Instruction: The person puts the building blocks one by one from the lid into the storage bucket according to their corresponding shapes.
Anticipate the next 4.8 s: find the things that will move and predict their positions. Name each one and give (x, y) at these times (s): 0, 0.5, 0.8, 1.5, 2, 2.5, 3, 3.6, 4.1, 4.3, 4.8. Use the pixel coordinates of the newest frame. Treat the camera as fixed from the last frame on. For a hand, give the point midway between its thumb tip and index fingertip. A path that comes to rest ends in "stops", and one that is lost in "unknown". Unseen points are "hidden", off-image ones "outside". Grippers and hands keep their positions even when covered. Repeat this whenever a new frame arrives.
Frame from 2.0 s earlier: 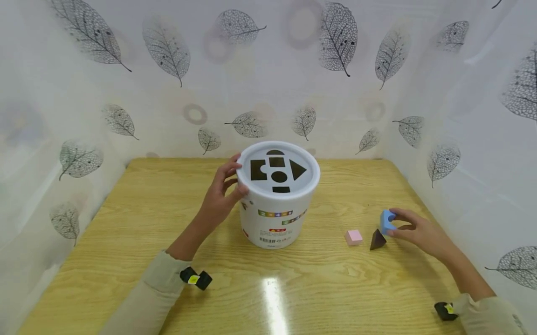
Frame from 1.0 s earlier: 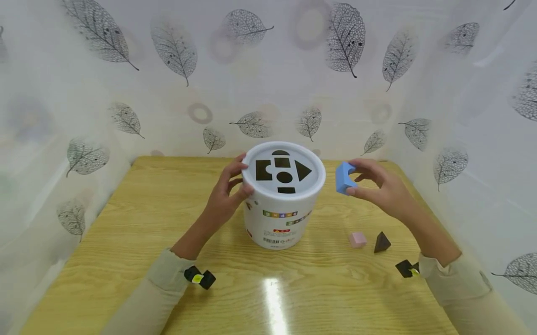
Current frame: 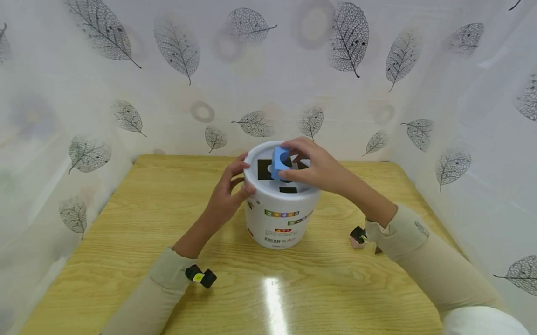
blue arch block: (279, 163) (265, 165) (265, 166) hidden hidden hidden hidden hidden hidden hidden hidden
pink cube block: (357, 242) (357, 242) (357, 242) (357, 242) (357, 242) (357, 242) (357, 242) (360, 239) (358, 237) (357, 234) (355, 215)
right hand: (280, 160) (267, 161) (266, 164) (292, 159) (333, 170) (350, 208) (360, 233) (362, 241) (360, 236) (358, 232) (356, 213)

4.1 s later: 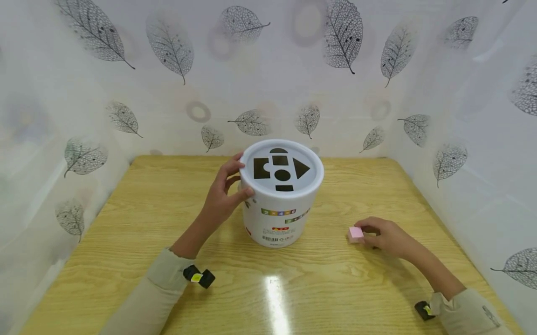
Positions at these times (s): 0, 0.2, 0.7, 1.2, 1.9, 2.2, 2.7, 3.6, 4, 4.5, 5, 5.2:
pink cube block: (355, 234) (354, 232) (350, 212) (343, 182) (301, 156) (287, 152) (280, 156) hidden hidden hidden hidden hidden
right hand: (358, 233) (355, 229) (353, 211) (345, 183) (303, 155) (288, 152) (282, 156) (291, 157) (318, 159) (352, 185) (374, 214) (377, 225)

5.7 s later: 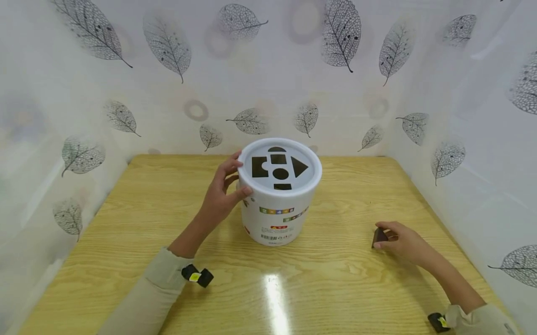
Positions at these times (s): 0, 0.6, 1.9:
dark brown triangular block: (379, 237) (375, 235) (314, 161)
right hand: (375, 235) (372, 231) (315, 160)

